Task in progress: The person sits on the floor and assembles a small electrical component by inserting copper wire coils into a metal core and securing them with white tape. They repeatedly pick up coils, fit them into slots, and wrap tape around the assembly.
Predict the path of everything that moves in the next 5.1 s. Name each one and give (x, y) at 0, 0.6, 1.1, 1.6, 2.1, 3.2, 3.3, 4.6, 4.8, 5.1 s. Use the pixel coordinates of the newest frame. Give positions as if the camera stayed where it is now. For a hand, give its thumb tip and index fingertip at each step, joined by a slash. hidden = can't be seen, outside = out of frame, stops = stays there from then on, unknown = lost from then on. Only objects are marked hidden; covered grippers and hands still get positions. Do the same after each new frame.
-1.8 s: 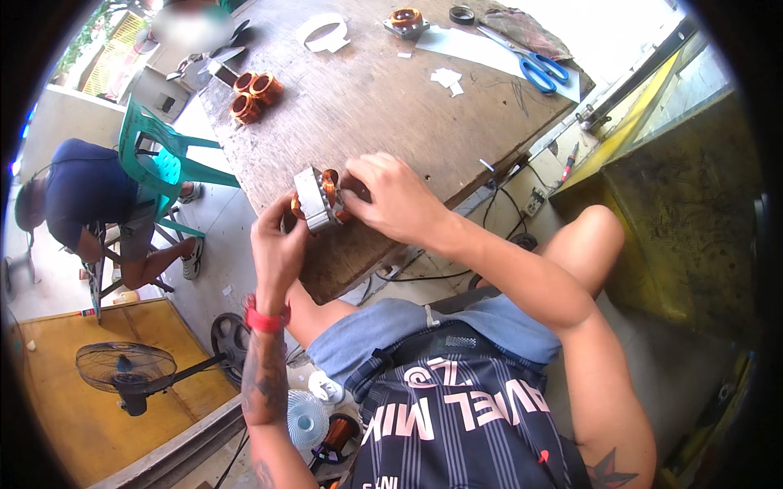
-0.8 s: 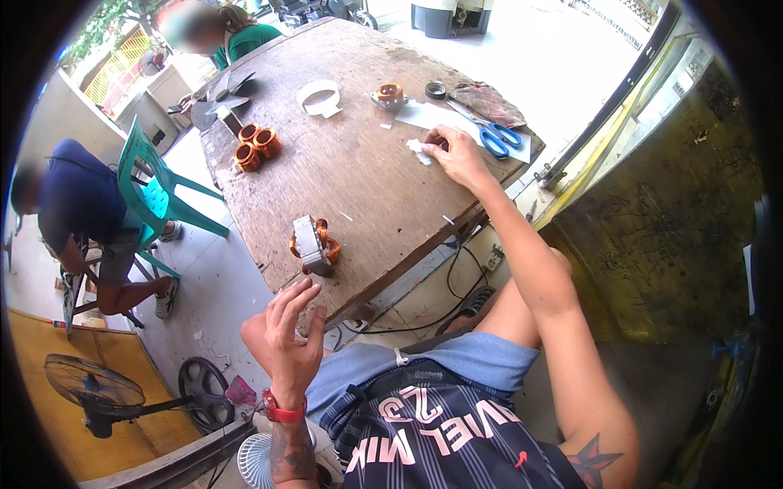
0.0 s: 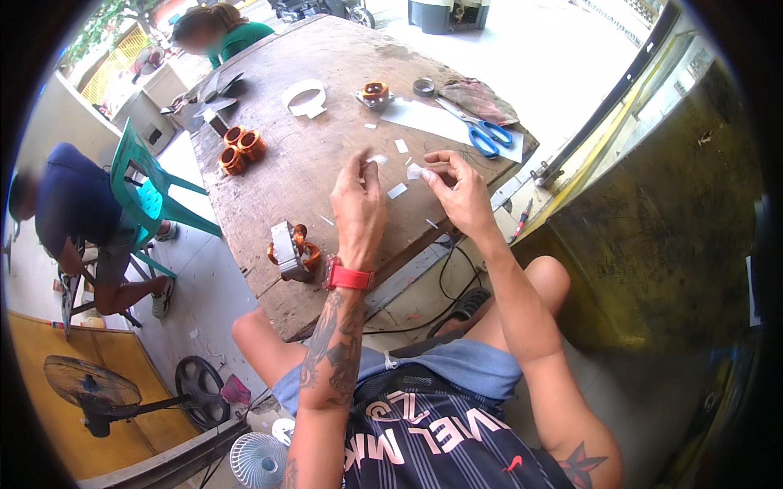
small white insulation paper piece: (415, 172) (388, 197) (394, 187) (383, 208) (364, 237) (355, 270) (355, 268) hidden hidden hidden
left hand: (378, 164)/(371, 147) (383, 202)/(377, 191) (389, 197)/(375, 174) (378, 221)/(371, 200) (357, 254)/(349, 231) (345, 280)/(340, 267) (345, 281)/(340, 267) (307, 286)/(281, 272) (308, 288)/(281, 276) (302, 290)/(286, 268)
right hand: (423, 176)/(425, 162) (396, 197)/(392, 189) (408, 185)/(403, 178) (396, 209)/(387, 196) (375, 248)/(364, 224) (363, 268)/(357, 256) (363, 269)/(357, 257) (316, 258)/(318, 250) (309, 257)/(313, 248) (366, 202)/(371, 194)

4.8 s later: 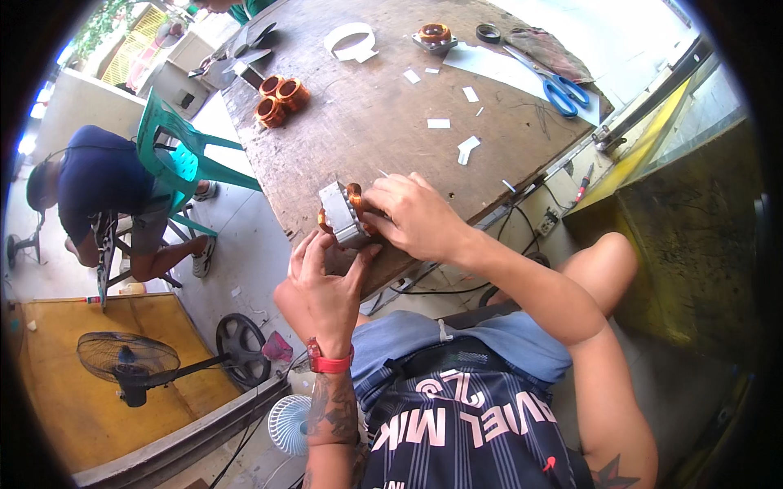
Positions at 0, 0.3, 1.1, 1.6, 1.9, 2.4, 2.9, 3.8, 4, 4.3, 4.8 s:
left hand: (363, 252)/(332, 239) (355, 253)/(338, 229) (348, 257)/(337, 223) (349, 255)/(335, 223) (350, 258)/(333, 224) (349, 258)/(336, 222) (349, 255)/(336, 224) (320, 228)/(320, 210) (321, 220)/(330, 204) (320, 214)/(320, 197) (332, 221)/(326, 191)
right hand: (365, 218)/(369, 207) (431, 156)/(437, 147) (387, 245)/(375, 230) (384, 241)/(384, 227) (384, 243)/(386, 230) (380, 246)/(376, 228) (384, 256)/(374, 233) (422, 174)/(420, 167) (378, 210)/(382, 192) (372, 213)/(376, 197) (371, 209)/(380, 197)

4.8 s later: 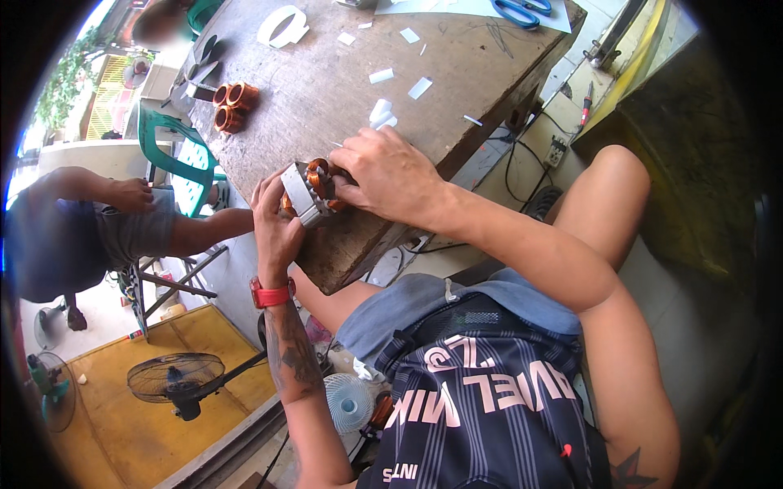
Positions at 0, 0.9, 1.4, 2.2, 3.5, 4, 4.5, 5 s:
metal stator core with copper windings: (308, 192) (305, 191) (312, 194) (310, 193) (313, 184) (320, 184) (283, 200) (308, 230)
white insulation paper strip: hidden hidden hidden hidden hidden hidden (252, 169) (276, 172)
left hand: (310, 203)/(298, 176) (312, 193)/(309, 170) (318, 198)/(306, 170) (323, 201)/(307, 170) (338, 210)/(279, 144) (305, 168)/(273, 163) (235, 219)/(249, 175) (238, 237)/(269, 173)
right hand: (336, 184)/(343, 168) (333, 202)/(333, 174) (354, 164)/(346, 142) (344, 184)/(338, 172) (358, 234)/(342, 169) (337, 213)/(349, 164) (442, 301)/(435, 292) (388, 243)/(371, 224)

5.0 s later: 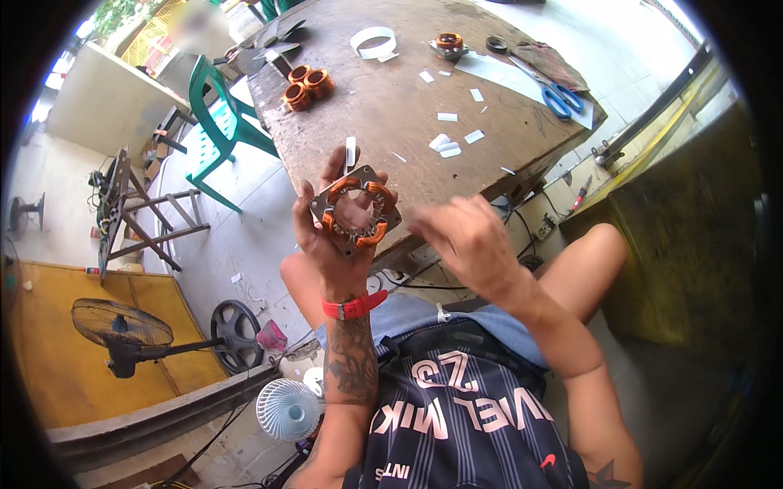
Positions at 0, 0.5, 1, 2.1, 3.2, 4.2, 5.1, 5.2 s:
metal stator core with copper windings: (356, 210) (365, 216) (373, 203) (399, 226) (321, 205) (369, 182) (363, 183) (363, 183)
black tape roll: (497, 44) (497, 44) (497, 44) (497, 44) (495, 23) hidden hidden hidden
white insulation paper strip: (350, 152) (358, 153) (366, 144) (403, 148) (295, 156) (352, 138) (322, 150) hidden
small white insulation paper piece: hidden hidden hidden hidden (445, 147) (446, 147) (414, 154) (422, 156)
left hand: (292, 191)/(339, 151) (298, 195)/(347, 153) (305, 184)/(355, 146) (348, 185)/(391, 161) (263, 192)/(292, 158) (335, 146)/(342, 135) (312, 152)/(319, 140) (312, 177)/(314, 166)
right hand: (421, 243)/(415, 221) (410, 236)/(409, 204) (425, 268)/(415, 247) (405, 205)/(388, 180) (469, 40)/(488, 20) (449, 152)/(451, 141) (427, 181)/(409, 161) (442, 173)/(434, 158)

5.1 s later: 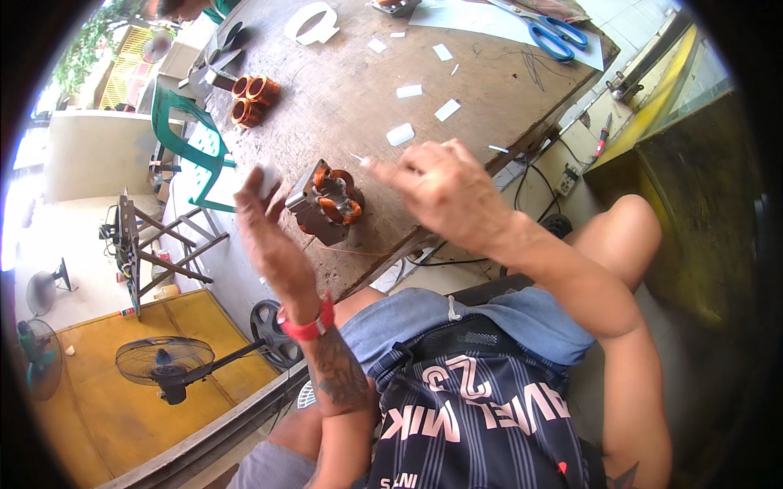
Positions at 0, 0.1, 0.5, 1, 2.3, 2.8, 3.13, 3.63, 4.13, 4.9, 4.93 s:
small white insulation paper piece: (366, 161) (375, 162) (414, 165) (409, 173) (348, 179) hidden hidden hidden hidden hidden hidden
left hand: (254, 193)/(266, 167) (268, 212)/(273, 193) (312, 219)/(312, 206) (306, 228)/(305, 205) (310, 217)/(305, 202) (305, 217)/(305, 203) (312, 218)/(305, 206) (313, 226)/(298, 201) (290, 207)/(281, 186) (256, 113)/(254, 104) (253, 112)/(248, 106)
right hand: (398, 181)/(370, 163) (413, 168)/(399, 152) (423, 169)/(412, 155) (421, 171)/(412, 158) (366, 176)/(353, 162) (359, 185)/(341, 173) (357, 183)/(341, 166) (373, 190)/(350, 162) (379, 184)/(355, 158) (389, 176)/(367, 164) (389, 175)/(367, 164)

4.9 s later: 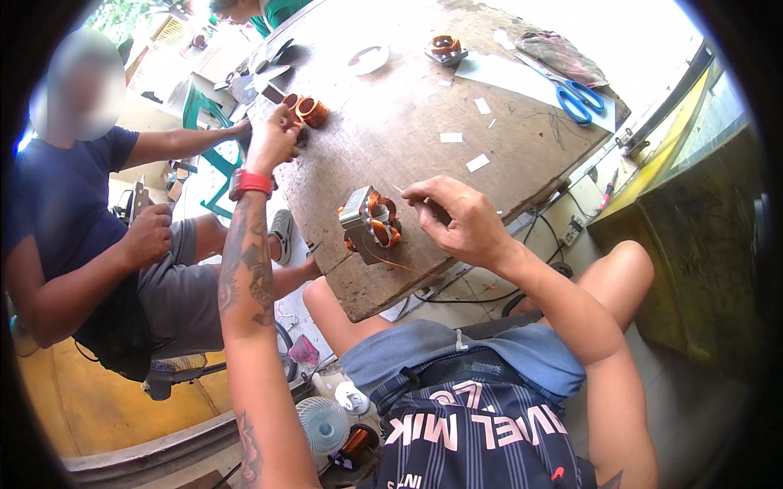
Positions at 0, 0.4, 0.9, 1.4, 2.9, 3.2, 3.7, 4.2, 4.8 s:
copper wire coil: (292, 125) (271, 143) (266, 161) (265, 155) (350, 306) (454, 295) (451, 302) (527, 254) (534, 324)
left hand: (296, 126)/(291, 119) (259, 139)/(258, 127) (257, 137)/(265, 141) (260, 130)/(266, 134) (335, 327)/(339, 291) (432, 313)/(433, 270) (434, 315)/(422, 263) (519, 257)/(519, 235) (515, 339)/(542, 331)
right hand: (426, 206)/(409, 193) (425, 201)/(413, 187) (431, 198)/(414, 185) (359, 103)/(353, 92) (319, 23)/outside (540, 208)/(550, 170) (490, 320)/(489, 298) (606, 308)/(603, 299) (523, 268)/(506, 290)

